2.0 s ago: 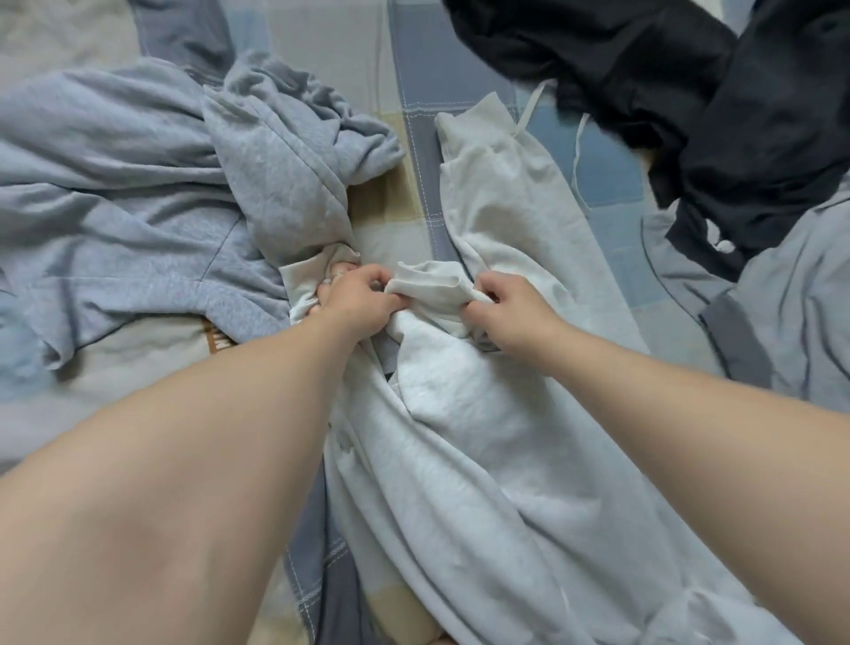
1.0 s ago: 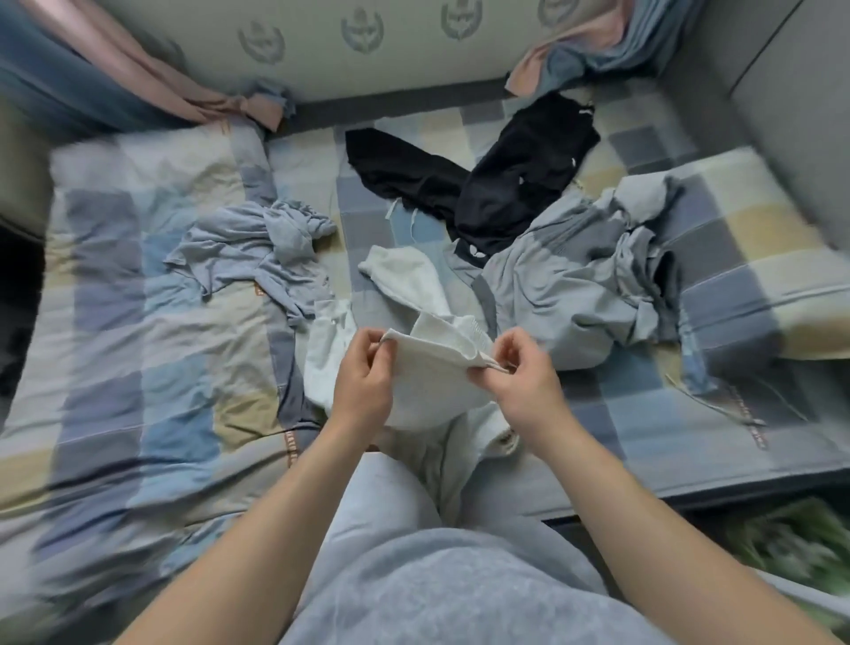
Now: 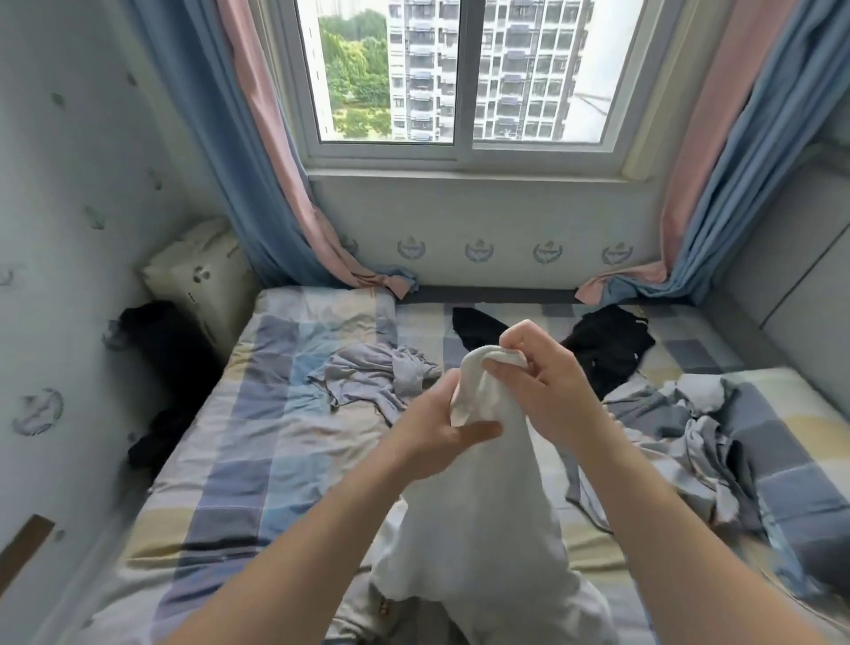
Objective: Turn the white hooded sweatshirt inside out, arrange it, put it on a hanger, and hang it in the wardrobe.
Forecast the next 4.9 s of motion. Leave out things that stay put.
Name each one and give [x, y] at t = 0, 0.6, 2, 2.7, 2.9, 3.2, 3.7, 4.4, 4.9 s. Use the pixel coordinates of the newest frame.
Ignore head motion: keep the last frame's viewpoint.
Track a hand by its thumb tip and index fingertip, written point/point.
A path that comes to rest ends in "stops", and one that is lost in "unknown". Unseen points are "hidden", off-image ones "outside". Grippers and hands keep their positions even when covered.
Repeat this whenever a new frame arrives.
white hooded sweatshirt with blue letters: [485, 499] [385, 375] [359, 492] [380, 479] [379, 461] [393, 496] [379, 503] [398, 487] [412, 483]
left hand: [501, 422]/[486, 390] [371, 164]/[364, 195] [292, 348]/[300, 364] [386, 384]/[385, 391] [360, 351]/[357, 363] [405, 402]/[385, 365] [382, 401]/[384, 406] [412, 425]/[393, 412] [431, 483]/[422, 470]
right hand: [488, 361]/[506, 365] [417, 269]/[457, 278] [430, 454]/[455, 474] [429, 457]/[449, 459] [448, 475]/[460, 494] [433, 412]/[446, 424] [439, 488]/[445, 489] [435, 360]/[426, 380] [452, 333]/[446, 354]

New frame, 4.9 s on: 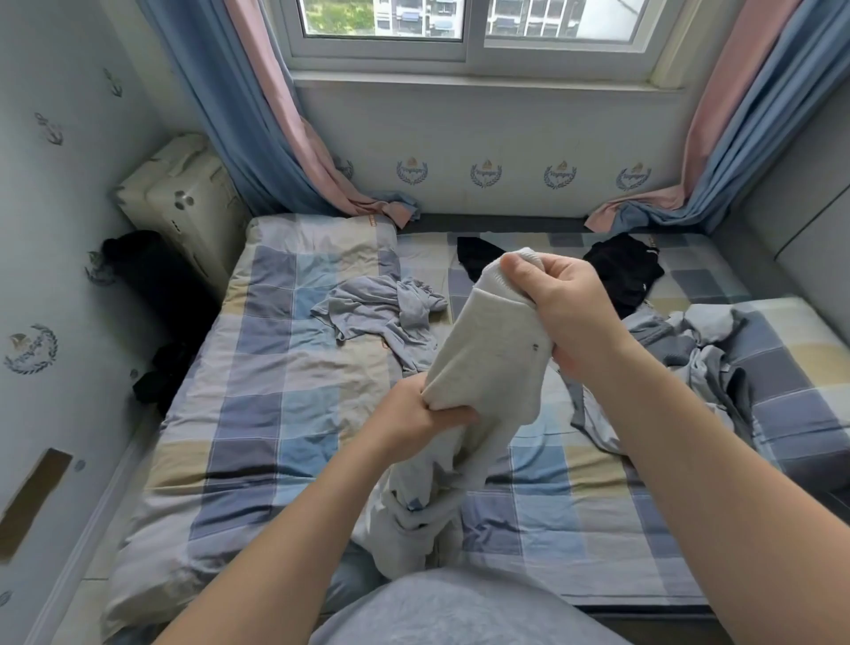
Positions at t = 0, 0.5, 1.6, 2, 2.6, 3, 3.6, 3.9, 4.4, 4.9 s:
white hooded sweatshirt with blue letters: [458, 419] [449, 405] [506, 452] [475, 386] [461, 411] [451, 417] [421, 445] [452, 445] [448, 454] [446, 470]
left hand: [474, 417]/[463, 405] [427, 341]/[437, 348] [535, 428]/[513, 384] [397, 388]/[412, 378] [450, 413]/[432, 381] [386, 360]/[413, 326] [398, 365]/[392, 356] [408, 389]/[420, 453] [438, 364]/[441, 362] [463, 416]/[473, 399]
right hand: [506, 256]/[495, 282] [558, 266]/[561, 250] [502, 311]/[495, 309] [528, 292]/[524, 291] [503, 282]/[490, 300] [518, 406]/[527, 409] [447, 384]/[439, 367] [485, 360]/[466, 354] [478, 460]/[487, 444] [462, 418]/[462, 443]

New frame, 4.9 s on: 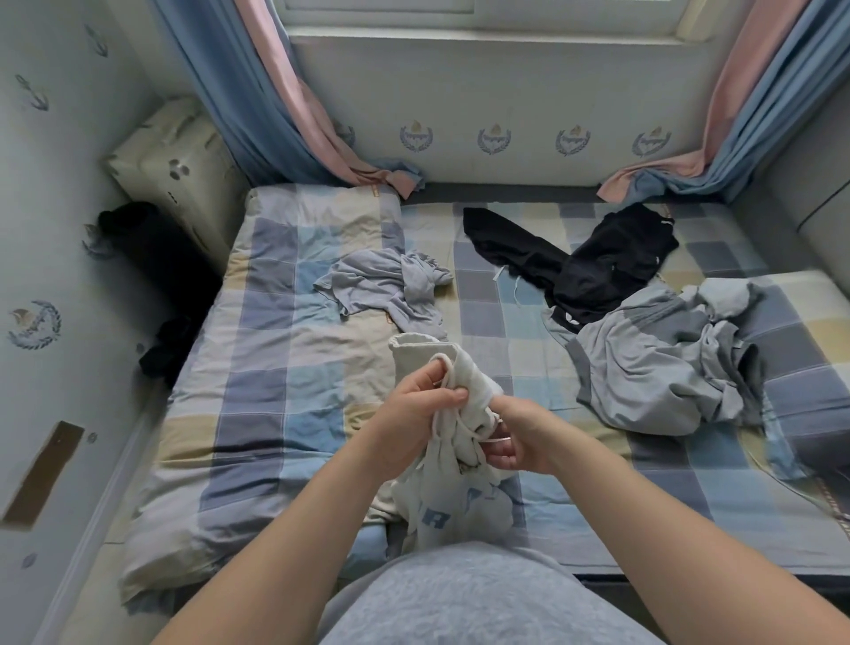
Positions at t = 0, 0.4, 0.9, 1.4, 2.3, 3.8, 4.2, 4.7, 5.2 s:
white hooded sweatshirt with blue letters: [452, 452] [457, 455] [473, 421] [457, 421] [448, 441] [463, 507] [601, 620] outside hidden
left hand: [470, 400]/[480, 381] [447, 367]/[450, 379] [474, 469]/[455, 503] [452, 376]/[448, 401] [358, 368]/[387, 367] [424, 489]/[440, 491] [580, 544]/[592, 550] outside unknown
right hand: [468, 399]/[468, 423] [490, 403]/[489, 404] [531, 332]/[524, 327] [506, 308]/[473, 323] [561, 386]/[542, 388] [523, 608]/[527, 618] outside unknown

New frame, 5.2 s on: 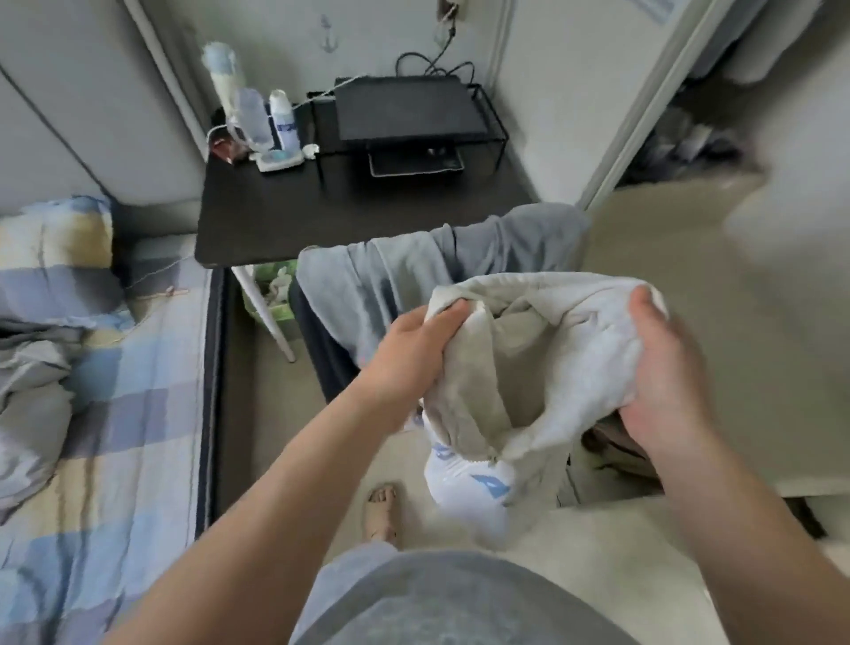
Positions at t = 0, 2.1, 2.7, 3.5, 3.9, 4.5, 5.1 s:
white hooded sweatshirt with blue letters: [518, 392] outside outside outside outside outside [748, 339]

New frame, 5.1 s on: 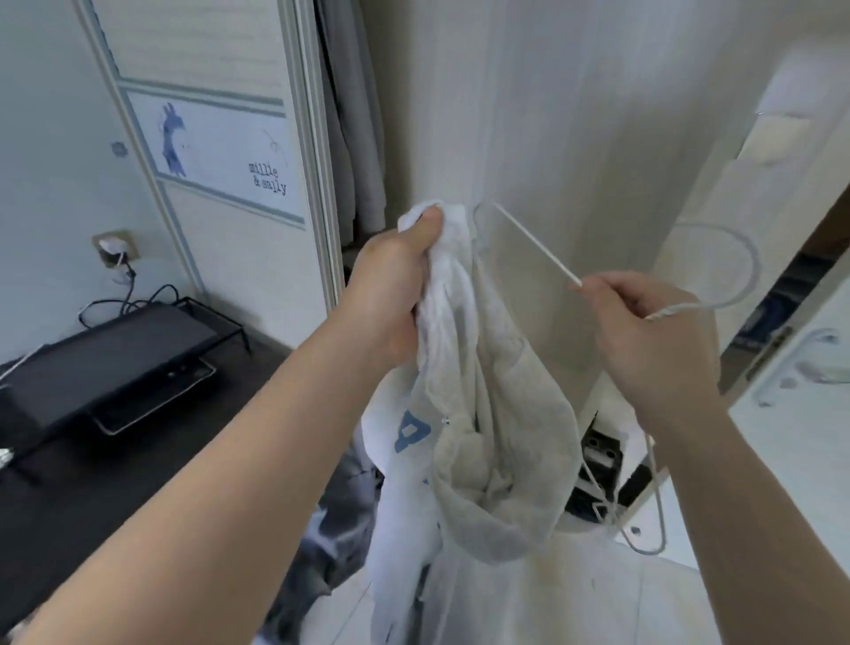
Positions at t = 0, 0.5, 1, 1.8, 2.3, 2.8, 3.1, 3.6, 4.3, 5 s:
white hooded sweatshirt with blue letters: [458, 426] outside outside outside outside outside outside outside outside outside
white wire hanger: [591, 352] [557, 602] outside outside outside outside outside outside outside outside
left hand: [439, 218]/[458, 241] [334, 575]/[343, 570] outside outside outside outside outside outside outside outside
right hand: [587, 275]/[570, 290] [541, 547]/[527, 559] outside outside outside outside outside outside/[513, 637] outside outside

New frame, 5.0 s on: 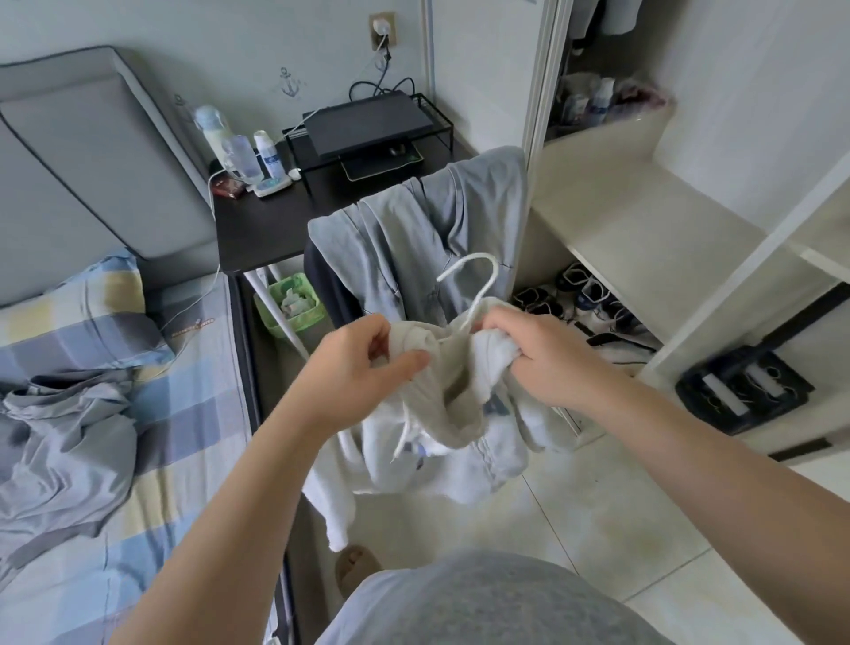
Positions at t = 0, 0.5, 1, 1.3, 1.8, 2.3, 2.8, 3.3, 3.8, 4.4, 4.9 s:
white hooded sweatshirt with blue letters: [445, 419] [472, 430] [462, 445] [459, 446] [455, 432] [469, 423] [429, 414] [461, 452] [455, 489] [451, 456] [465, 428]
white wire hanger: [465, 332] [482, 352] [475, 357] [473, 344] [476, 326] [505, 332] [497, 332] [491, 364] [499, 393] [489, 361] [486, 325]
left hand: [426, 353]/[382, 359] [350, 307]/[339, 326] [400, 270]/[395, 271] [396, 291]/[391, 280] [382, 299]/[399, 300] [338, 356]/[342, 363] [294, 337]/[300, 319] [383, 351]/[387, 375] [392, 392]/[393, 407] [384, 348]/[405, 347] [392, 338]/[403, 348]
right hand: [517, 350]/[489, 344] [482, 390]/[466, 352] [455, 350]/[461, 367] [451, 338]/[441, 348] [456, 317]/[478, 350] [505, 315]/[493, 337] [502, 316]/[486, 335] [493, 353]/[485, 372] [501, 377]/[490, 393] [486, 351]/[482, 376] [467, 321]/[473, 337]

